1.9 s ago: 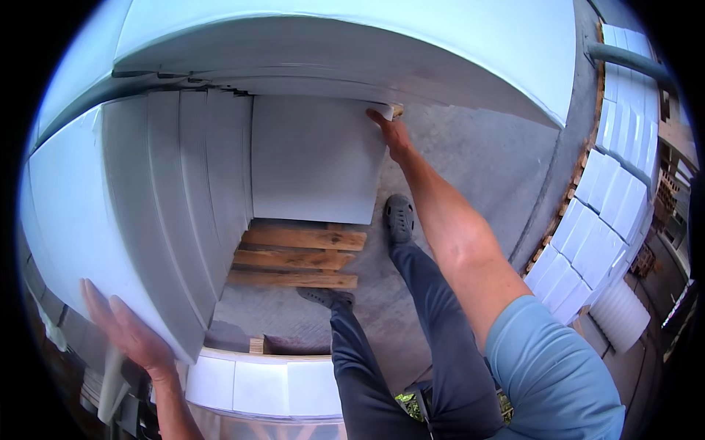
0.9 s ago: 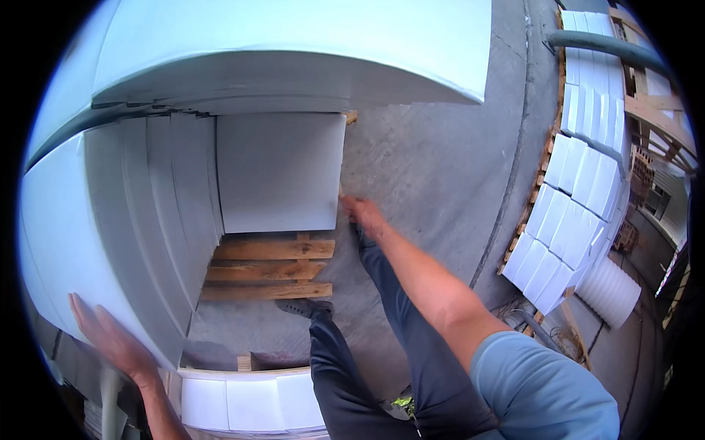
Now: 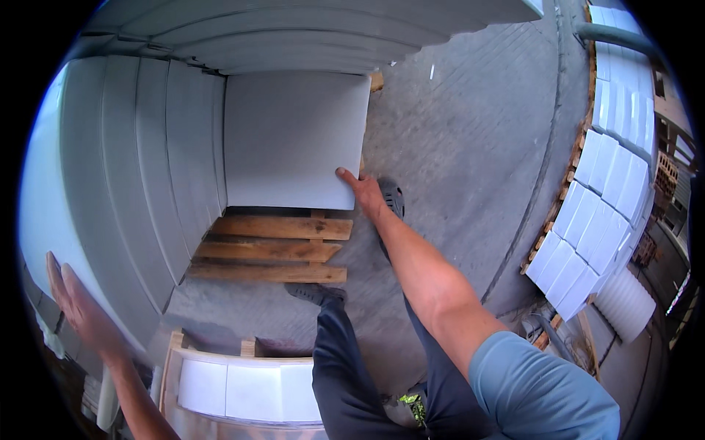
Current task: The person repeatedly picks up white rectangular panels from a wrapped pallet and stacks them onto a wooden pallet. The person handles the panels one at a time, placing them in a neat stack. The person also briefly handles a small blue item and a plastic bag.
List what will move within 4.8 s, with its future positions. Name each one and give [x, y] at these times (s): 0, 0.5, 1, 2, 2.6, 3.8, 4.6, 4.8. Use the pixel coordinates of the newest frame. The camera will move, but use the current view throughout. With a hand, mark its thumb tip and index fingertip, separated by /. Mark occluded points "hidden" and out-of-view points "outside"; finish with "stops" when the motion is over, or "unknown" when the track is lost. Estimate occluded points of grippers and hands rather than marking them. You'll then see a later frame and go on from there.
flat white square box: [295, 140] [301, 148] [321, 156] [223, 192] [266, 185] [325, 363] [246, 388] [246, 385]
left hand: [68, 274]/[49, 253] [67, 271]/[48, 251] [69, 258]/[48, 245] [226, 286]/[260, 272] [241, 253]/[260, 234] [326, 393]/[334, 380] [280, 406]/[275, 395] [279, 403]/[275, 392]
right hand: [341, 172]/[346, 182] [344, 189]/[348, 197] [374, 196]/[378, 203] [223, 211]/[248, 204] [220, 103]/[261, 81] [314, 364]/[331, 348] [213, 401]/[213, 391] [217, 399]/[217, 389]

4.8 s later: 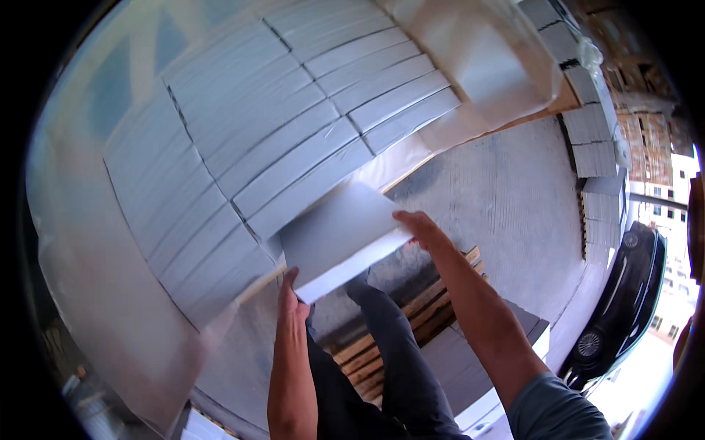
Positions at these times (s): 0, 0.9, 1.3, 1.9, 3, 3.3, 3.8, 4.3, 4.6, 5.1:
flat white square box: [344, 240] [331, 229] [326, 210] stops
left hand: [292, 265]/[303, 263] [283, 282]/[296, 269] [291, 286]/[295, 282] [255, 358]/[258, 358] [349, 312]/[340, 301] [365, 293]/[354, 285] [468, 290]/[460, 285] [460, 332]/[450, 327] [444, 378]/[433, 374] [454, 390]/[438, 386]
right hand: [396, 212]/[393, 224] [390, 167]/[391, 197] [402, 212]/[394, 226] [434, 363]/[425, 374] [397, 424]/[388, 423] [422, 426]/[410, 424] outside outside [463, 425]/[460, 428] [470, 418]/[466, 422]

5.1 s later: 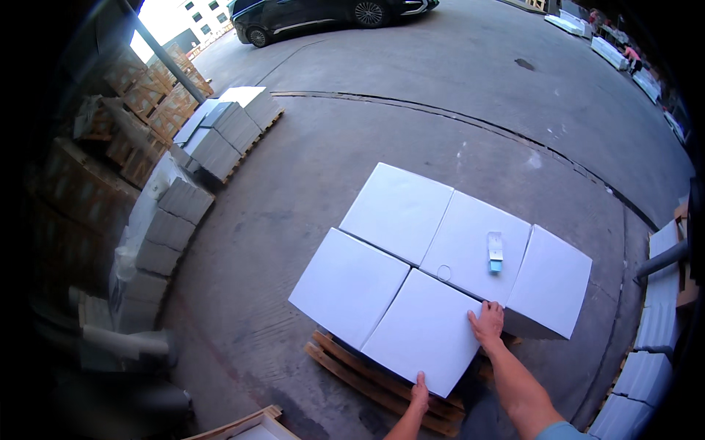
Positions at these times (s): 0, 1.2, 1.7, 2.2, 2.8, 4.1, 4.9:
flat white square box: [424, 330] [419, 396] outside outside [275, 438] [269, 439] outside
left hand: [421, 372]/[427, 379] [392, 411]/[394, 422] outside outside outside outside outside
right hand: [472, 313]/[485, 304] [473, 392]/[482, 396] outside [286, 439]/[304, 428] [256, 422]/[263, 407] [238, 416]/[253, 416] outside

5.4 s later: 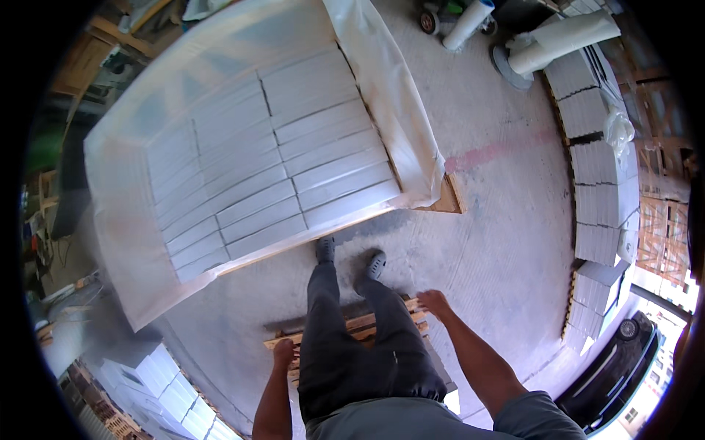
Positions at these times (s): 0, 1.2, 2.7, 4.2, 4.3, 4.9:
left hand: [292, 341]/[296, 343] [248, 270]/[250, 270] [363, 321]/[360, 316] [331, 421]/[344, 421] [330, 421]/[344, 422] [335, 416]/[343, 421]
right hand: [417, 295]/[418, 299] [327, 414]/[323, 409] [260, 405]/[255, 401] [342, 433]/[342, 433] [345, 434]/[346, 436] [356, 431]/[356, 432]

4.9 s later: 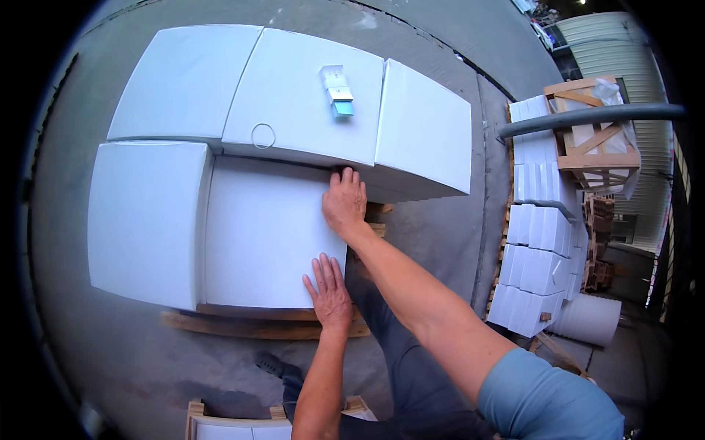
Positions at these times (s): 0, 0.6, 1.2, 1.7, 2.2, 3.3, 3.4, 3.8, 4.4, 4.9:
flat white square box: [275, 234] [285, 253] [292, 262] [330, 340] [343, 405] [348, 421] [347, 422] [350, 438] stops
left hand: [337, 285]/[332, 260] [324, 342]/[306, 332] [294, 323]/[302, 318] [323, 382]/[337, 379] [367, 422]/[374, 407] [385, 424]/[382, 413] [389, 425]/[384, 417] [383, 438]/[378, 434] [377, 416]/[377, 408] [338, 414]/[339, 407]
right hand: [332, 190]/[338, 182] [341, 208]/[361, 203] [335, 208]/[349, 212] [376, 325]/[394, 308] [327, 405]/[338, 386] [327, 439]/[324, 428] outside/[322, 429] outside [292, 393]/[298, 384] [353, 317]/[361, 312]

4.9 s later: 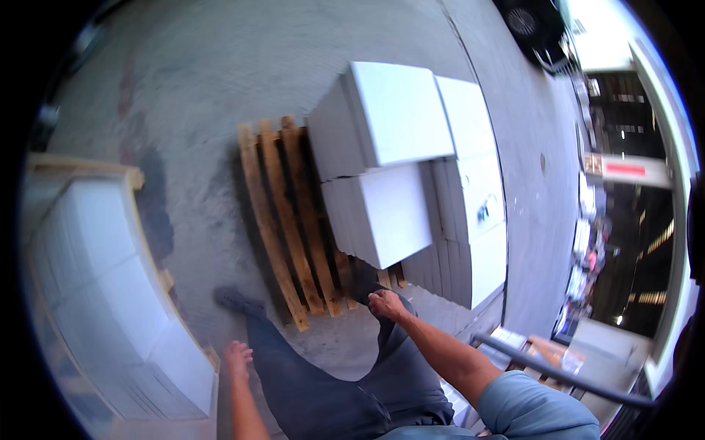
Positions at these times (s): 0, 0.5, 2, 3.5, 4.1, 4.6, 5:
flat white square box: [394, 213] [403, 208] [388, 224] [222, 309] [158, 297] [153, 298] [129, 311]
left hand: [238, 342]/[239, 340] [357, 257]/[348, 266] [334, 255]/[338, 266] [221, 334]/[236, 335] [181, 335]/[187, 321] [178, 337]/[185, 324] [174, 355]/[169, 347]
right hand: [372, 294]/[372, 299] [433, 244]/[435, 247] [424, 267]/[414, 263] [267, 280]/[293, 281] [143, 269]/[156, 248] [141, 268]/[153, 249] [104, 256]/[123, 265]

